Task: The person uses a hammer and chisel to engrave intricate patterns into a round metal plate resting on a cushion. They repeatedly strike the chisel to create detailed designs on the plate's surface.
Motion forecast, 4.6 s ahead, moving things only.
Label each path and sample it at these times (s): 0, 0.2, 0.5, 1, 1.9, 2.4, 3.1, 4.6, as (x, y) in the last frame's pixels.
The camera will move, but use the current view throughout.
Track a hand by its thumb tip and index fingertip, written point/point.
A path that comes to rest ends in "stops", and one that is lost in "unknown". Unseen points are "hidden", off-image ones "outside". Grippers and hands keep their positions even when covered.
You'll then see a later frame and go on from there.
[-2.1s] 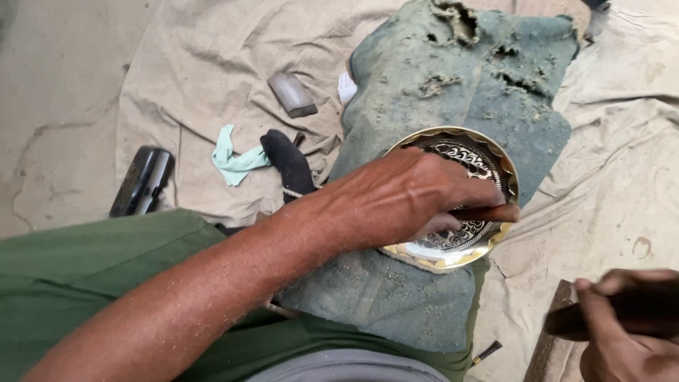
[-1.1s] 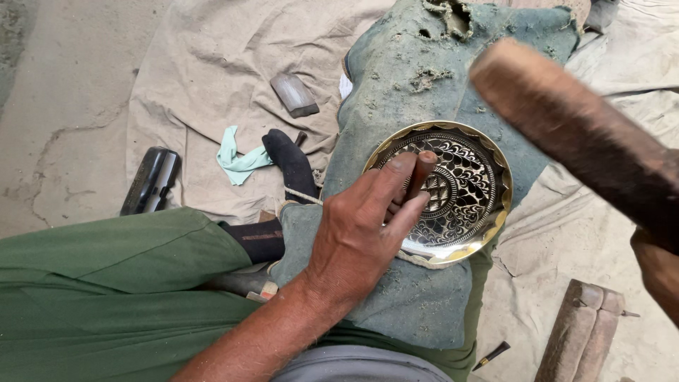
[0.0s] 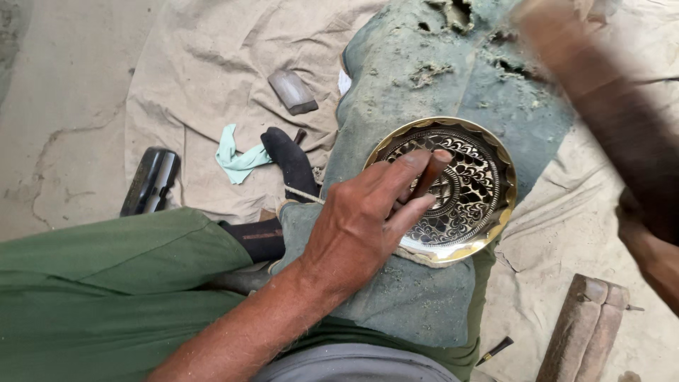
wooden mallet stick: (621, 122) (628, 126) (590, 169) (570, 196) (579, 201) (577, 199) (669, 243) (632, 179)
brown engraving chisel: (429, 176) (431, 177) (435, 178) (438, 182) (444, 184) (449, 186) (445, 175) (451, 186)
left hand: (429, 204)/(425, 153) (432, 205)/(428, 151) (435, 206)/(434, 153) (432, 207)/(439, 157) (436, 210)/(446, 159) (437, 215)/(455, 165) (439, 206)/(451, 154) (442, 216)/(456, 161)
right hand: (635, 219)/(613, 185) (637, 221)/(613, 186) (630, 233)/(611, 202) (622, 248)/(609, 221) (618, 263)/(612, 246) (610, 266)/(610, 251) (612, 227)/(619, 215) (605, 255)/(613, 242)

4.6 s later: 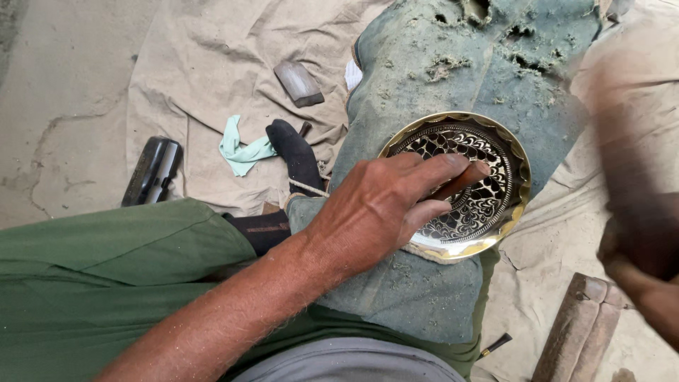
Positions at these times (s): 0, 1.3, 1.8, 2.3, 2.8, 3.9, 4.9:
wooden mallet stick: (634, 180) (617, 319) (621, 274) (672, 312) (639, 310) (661, 345) outside
brown engraving chisel: (458, 184) (478, 205) (490, 200) (502, 222) (515, 229) (522, 247) (523, 256)
left hand: (448, 213)/(465, 158) (454, 225)/(485, 203) (471, 235)/(506, 189) (495, 251)/(532, 204) (495, 262)/(544, 225) (493, 272)/(545, 240) (485, 280)/(543, 250)
right hand: (604, 255)/(613, 242) (568, 279)/(599, 268) (579, 281)/(590, 258) (593, 317)/(626, 295) (590, 357)/(629, 342) (607, 375)/(635, 372) (572, 378)/(595, 377)

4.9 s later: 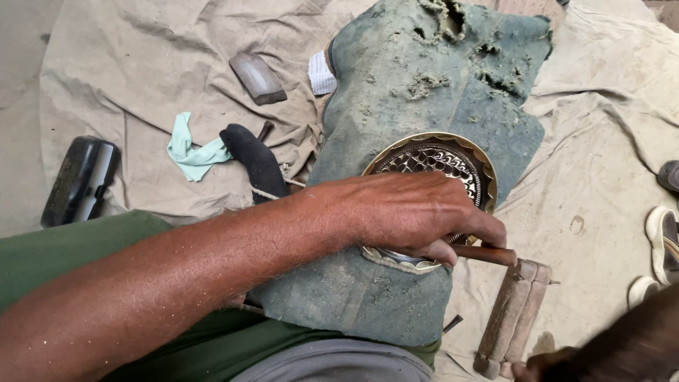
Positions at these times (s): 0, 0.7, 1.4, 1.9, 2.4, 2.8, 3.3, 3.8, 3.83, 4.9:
wooden mallet stick: (626, 345) (639, 360) (580, 362) (553, 347) outside (512, 344) (564, 340) (577, 347) (527, 328) (533, 303)
brown engraving chisel: (481, 254) (480, 258) (472, 263) (471, 264) (468, 265) (466, 266) (470, 258) (468, 262) (468, 263) (458, 236)
left hand: (448, 276)/(498, 248) (445, 277)/(495, 251) (435, 279)/(489, 258) (436, 279)/(491, 257) (433, 280)/(488, 259) (436, 280)/(487, 261) (439, 278)/(497, 251) (441, 276)/(490, 252) (438, 276)/(487, 253) (424, 255)/(456, 230)
right hand: (509, 346)/(527, 343) (501, 348)/(519, 347) (491, 351)/(507, 352) (484, 354)/(500, 357) (477, 353)/(490, 357) (468, 356)/(482, 359) (477, 349)/(494, 345) (490, 338)/(507, 334) (489, 338)/(506, 335) (475, 334)/(490, 322)

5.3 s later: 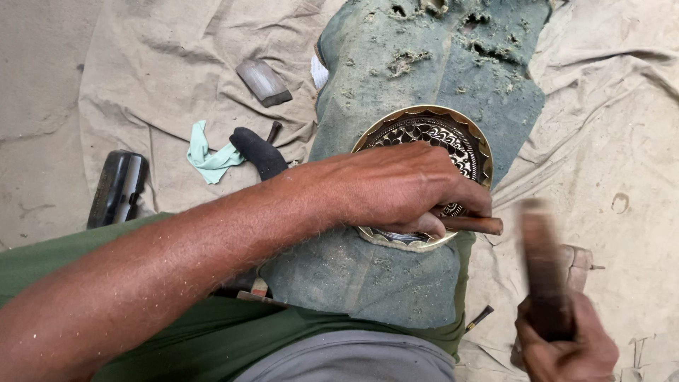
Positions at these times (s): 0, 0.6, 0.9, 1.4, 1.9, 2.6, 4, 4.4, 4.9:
wooden mallet stick: (545, 281) (522, 265) (471, 282) (462, 309) (462, 309) (631, 293) (672, 254) (654, 262) (660, 302)
brown engraving chisel: (469, 224) (454, 204) (400, 210) (415, 230) (406, 220) (481, 185) (497, 199) (497, 204) (500, 208)
left hand: (436, 238)/(483, 214) (442, 228)/(479, 200) (395, 240)/(417, 203) (378, 253)/(402, 215) (406, 246)/(420, 204) (468, 217)/(499, 166) (476, 227)/(519, 177) (468, 233)/(520, 189) (468, 233)/(519, 193)
right hand: (517, 317)/(535, 301) (520, 313)/(530, 286) (458, 309)/(486, 280) (469, 184)/(468, 181) (485, 243)/(488, 216) (569, 315)/(601, 284) (588, 305)/(612, 301) (575, 317)/(596, 315) (572, 323)/(596, 311)

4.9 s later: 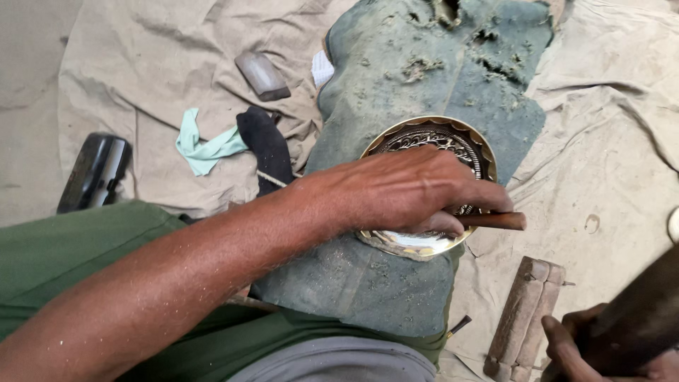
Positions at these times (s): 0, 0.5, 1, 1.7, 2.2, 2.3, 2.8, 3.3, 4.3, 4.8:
wooden mallet stick: (628, 318) (616, 303) (582, 304) (560, 304) (592, 314) (602, 343) (551, 283) (563, 271) (605, 260) (572, 204)
brown engraving chisel: (490, 221) (493, 223) (490, 227) (484, 229) (495, 222) (503, 221) (486, 220) (479, 218) (431, 175) (421, 176)
left hand: (458, 243)/(510, 208) (457, 241)/(508, 213) (456, 244)/(506, 215) (453, 246)/(511, 216) (475, 247)/(534, 221) (466, 236)/(512, 211) (452, 240)/(497, 208) (450, 237)/(488, 209) (423, 208)/(440, 157) (419, 197)/(427, 153)
right hand: (544, 335)/(566, 325) (530, 338)/(557, 322) (535, 343)/(560, 332) (529, 348)/(559, 325) (513, 337)/(531, 340) (527, 330)/(553, 328) (508, 318)/(518, 305) (535, 313)/(550, 305) (537, 286)/(561, 261) (570, 250)/(589, 213)

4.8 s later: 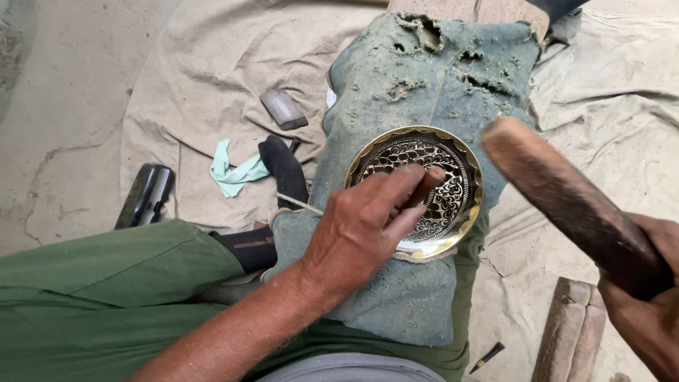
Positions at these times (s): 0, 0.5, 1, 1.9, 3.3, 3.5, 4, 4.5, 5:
wooden mallet stick: (578, 209) (556, 180) (556, 196) (577, 203) (595, 218) (630, 213) (643, 280) (630, 208) (621, 185)
brown engraving chisel: (424, 188) (420, 188) (428, 188) (439, 190) (452, 196) (454, 197) (457, 192) (457, 197) (417, 188)
left hand: (425, 209)/(428, 166) (419, 213)/(417, 167) (422, 216)/(425, 168) (427, 220)/(443, 170) (435, 223)/(458, 177) (434, 225)/(460, 177) (442, 220)/(468, 174) (440, 227)/(474, 189) (420, 218)/(427, 169)
right hand: (606, 267)/(621, 225) (599, 255)/(601, 206) (599, 261)/(594, 209) (588, 274)/(599, 226) (574, 283)/(592, 262) (577, 283)/(590, 255) (600, 280)/(603, 267) (571, 267)/(584, 242) (573, 262)/(588, 248)

